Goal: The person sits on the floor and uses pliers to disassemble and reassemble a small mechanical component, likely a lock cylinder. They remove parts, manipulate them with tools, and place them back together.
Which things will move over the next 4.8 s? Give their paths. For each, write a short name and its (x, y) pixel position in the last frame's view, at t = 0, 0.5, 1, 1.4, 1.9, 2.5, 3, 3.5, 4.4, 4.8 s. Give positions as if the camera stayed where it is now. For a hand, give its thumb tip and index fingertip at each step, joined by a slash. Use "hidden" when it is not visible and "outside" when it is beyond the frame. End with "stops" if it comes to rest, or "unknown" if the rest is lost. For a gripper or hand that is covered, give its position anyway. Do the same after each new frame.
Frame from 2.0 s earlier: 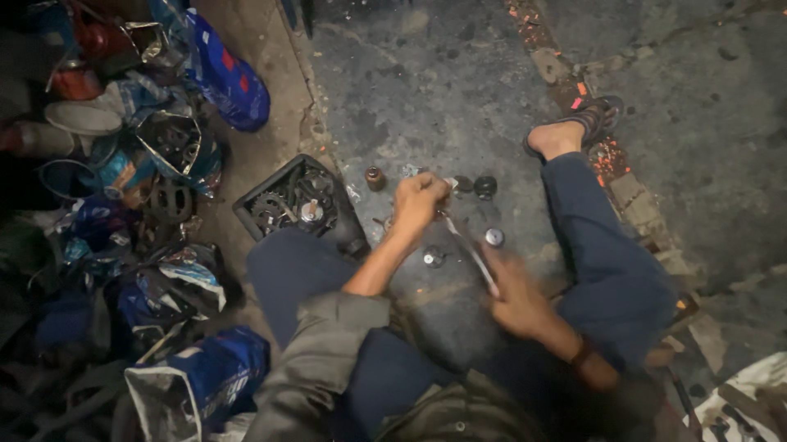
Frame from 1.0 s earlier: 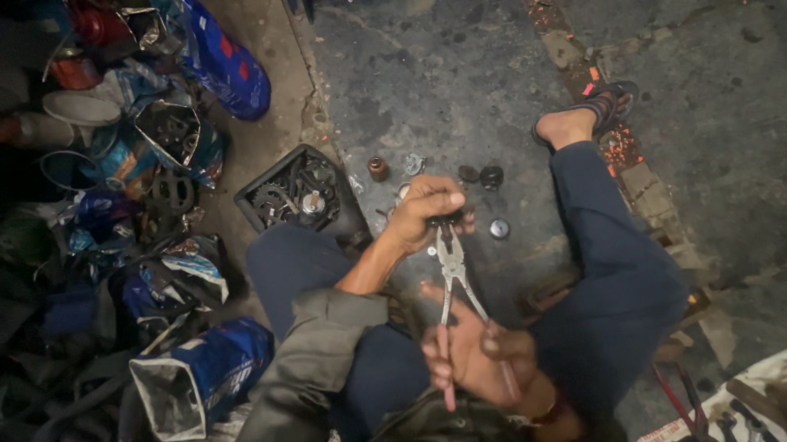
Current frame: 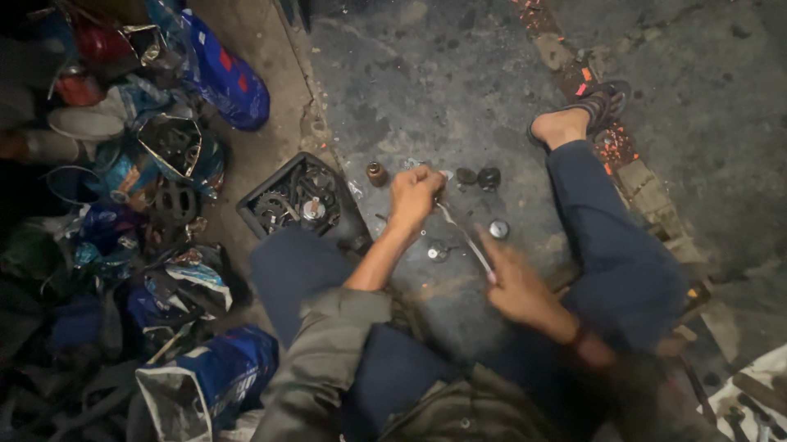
pliers with red handles: (473, 247) (459, 295) (461, 296) (463, 301) (466, 300) (483, 250) (478, 294) (437, 308) (453, 307) (448, 312)
round black mechanical component: (435, 193) (431, 204) (438, 210) (443, 216) (449, 218) (439, 192) (426, 190) (420, 203) (432, 212) (434, 218)
left hand: (442, 174)/(441, 186) (438, 177)/(441, 188) (448, 189)/(452, 198) (455, 198)/(457, 205) (467, 205)/(461, 216) (447, 184)/(443, 185) (427, 162)/(430, 172) (421, 178)/(431, 188) (434, 195)/(439, 206) (436, 202)/(445, 211)
right hand: (482, 286)/(474, 238) (474, 333)/(431, 276) (475, 330)/(434, 275) (484, 340)/(430, 292) (484, 350)/(439, 301) (495, 278)/(493, 230) (482, 323)/(463, 293) (454, 367)/(423, 293) (489, 356)/(414, 315) (481, 380)/(401, 316)

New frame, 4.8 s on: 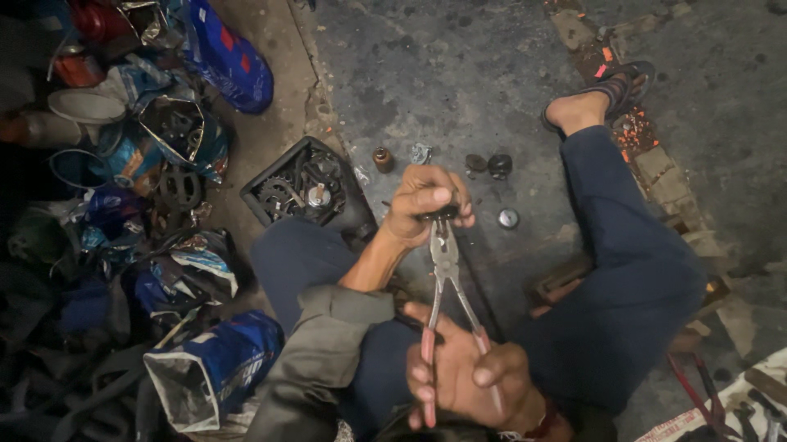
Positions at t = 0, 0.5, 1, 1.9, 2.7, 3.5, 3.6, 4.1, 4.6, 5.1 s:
pliers with red handles: (453, 307) (446, 308) (451, 307) (468, 296) (482, 223) (465, 228) stops
round black mechanical component: (439, 210) (434, 208) (433, 208) (448, 209) (426, 178) (428, 181) (431, 180) (436, 184) stops
left hand: (441, 193)/(450, 203) (436, 191)/(444, 201) (435, 190)/(444, 200) (470, 194)/(465, 204) (421, 154)/(427, 161) (414, 149)/(428, 159) (416, 151)/(430, 160) (423, 155)/(433, 161) (428, 158)/(437, 164) (431, 157)/(438, 164)
right hand: (486, 377)/(405, 311) (478, 388)/(397, 318) (488, 383)/(403, 320) (482, 360)/(445, 307) (491, 253)/(484, 205) (471, 258)/(480, 208) (470, 257)/(476, 207) (458, 239)/(489, 200) (459, 240)/(487, 202) (477, 252)/(487, 227)

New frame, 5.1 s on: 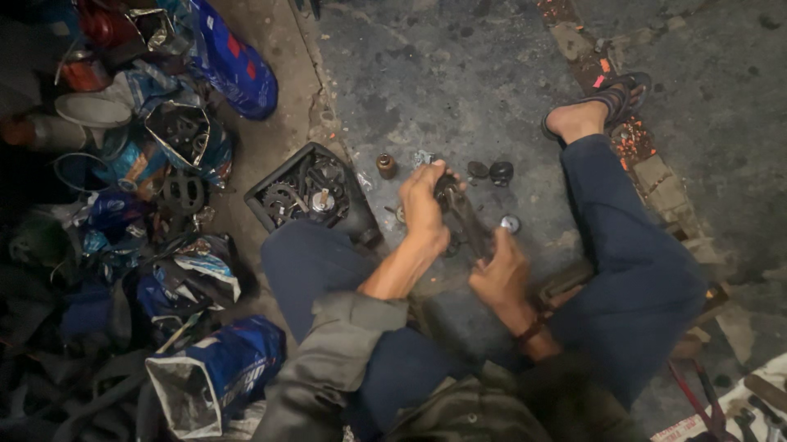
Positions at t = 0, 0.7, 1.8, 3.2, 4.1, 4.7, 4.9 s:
pliers with red handles: (475, 233) (494, 221) (497, 230) (498, 245) (516, 240) (501, 243) (499, 246)
round black mechanical component: (446, 192) (458, 186) (472, 185) (490, 194) (496, 204) (494, 194) (493, 200)
left hand: (438, 165)/(445, 172) (440, 160)/(456, 162) (454, 163)/(464, 204) (512, 223)/(484, 170) (468, 182)/(493, 178) (497, 203)/(491, 168) (489, 192)/(495, 177)
right hand: (481, 260)/(491, 236) (506, 244)/(511, 225) (497, 260)/(504, 229) (482, 296)/(481, 263) (519, 278)/(525, 250) (482, 284)/(494, 259) (485, 276)/(497, 249)

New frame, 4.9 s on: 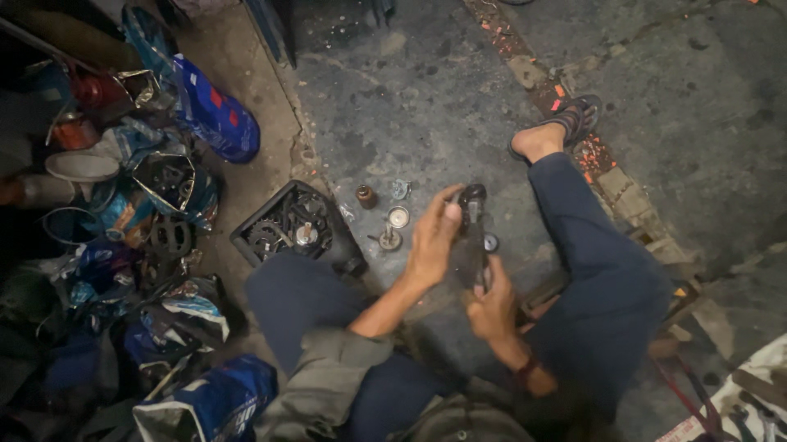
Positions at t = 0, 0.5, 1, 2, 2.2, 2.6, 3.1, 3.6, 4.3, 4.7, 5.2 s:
pliers with red handles: (477, 258) (495, 251) (475, 261) (480, 254) (481, 257) (498, 251) (476, 265) (494, 256) (504, 256) (497, 244) (478, 257)
round black mechanical component: (465, 215) (454, 228) (448, 222) (465, 211) (461, 222) (455, 229) (446, 230) (451, 238) (458, 256) (467, 203) (448, 225)
left hand: (457, 208)/(464, 193) (430, 198)/(442, 207) (429, 196)/(450, 206) (467, 219)/(464, 194) (456, 207)/(455, 218) (434, 199)/(442, 210) (439, 199)/(447, 220) (431, 201)/(460, 214) (464, 224)/(472, 244) (452, 213)/(455, 192) (436, 193)/(449, 212)
right hand: (467, 289)/(475, 261) (512, 273)/(513, 246) (473, 296)/(476, 265) (469, 297)/(477, 273) (481, 287)/(488, 260) (515, 271)/(519, 245) (474, 300)/(480, 273) (505, 273)/(506, 246) (520, 255)/(518, 232) (487, 280)/(497, 261) (479, 288)/(487, 265)

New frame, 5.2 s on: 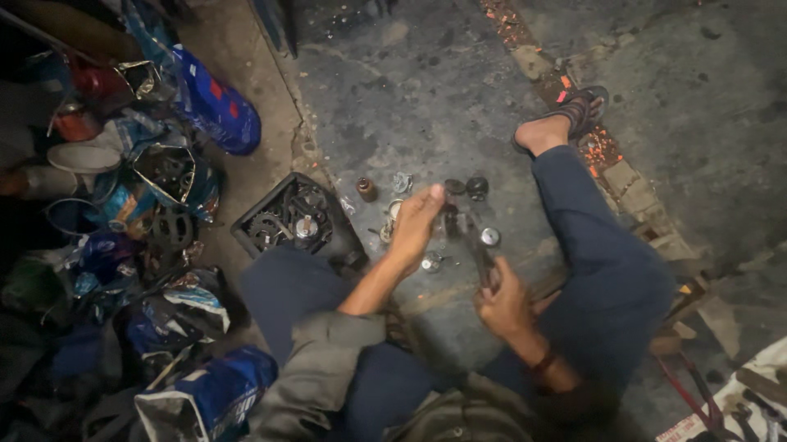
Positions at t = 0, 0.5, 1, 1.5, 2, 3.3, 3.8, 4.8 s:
pliers with red handles: (481, 255) (496, 241) (483, 250) (502, 242) (486, 258) (496, 258) (497, 246) (495, 241)
round black mechanical component: (451, 222) (467, 210) (465, 213) (467, 212) (447, 226) (455, 235) (462, 207) (457, 203)
left hand: (441, 190)/(452, 210) (437, 197)/(459, 195) (459, 201)/(469, 200) (440, 200)/(464, 189) (442, 204)/(464, 217) (450, 200)/(455, 231) (470, 228)/(463, 181) (468, 221)/(459, 180)
right hand: (480, 287)/(489, 263) (489, 275)/(497, 246) (478, 283)/(488, 260) (508, 273)/(517, 249) (497, 281)/(503, 255) (503, 272)/(512, 247) (491, 283)/(495, 254) (491, 278)/(498, 248)

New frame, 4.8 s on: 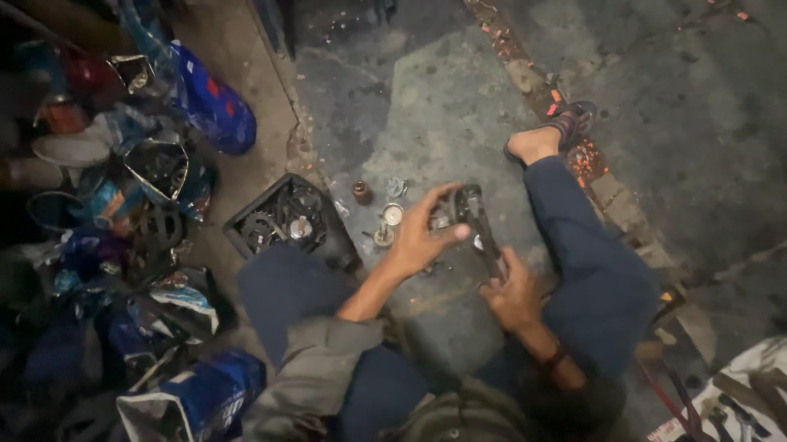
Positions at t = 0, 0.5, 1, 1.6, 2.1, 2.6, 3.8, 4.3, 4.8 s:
pliers with red handles: (489, 248) (483, 252) (481, 245) (491, 251) (472, 270) (485, 249) (467, 263) (472, 276) (472, 276)
round black mechanical component: (454, 210) (450, 208) (449, 210) (460, 215) (419, 238) (453, 205) (423, 202) (452, 224) (457, 232)
left hand: (465, 227)/(457, 188) (468, 230)/(450, 186) (439, 192)/(452, 182) (466, 238)/(467, 199) (433, 201)/(436, 219) (453, 220)/(452, 196) (412, 183)/(434, 194) (458, 218)/(456, 213) (460, 213)/(460, 225)
right hand: (485, 285)/(492, 255) (476, 292)/(482, 261) (476, 279)/(490, 236) (481, 301)/(476, 278) (481, 296)/(488, 264) (479, 292)/(483, 256) (467, 277)/(481, 272) (473, 225)/(455, 244) (468, 240)/(470, 236)

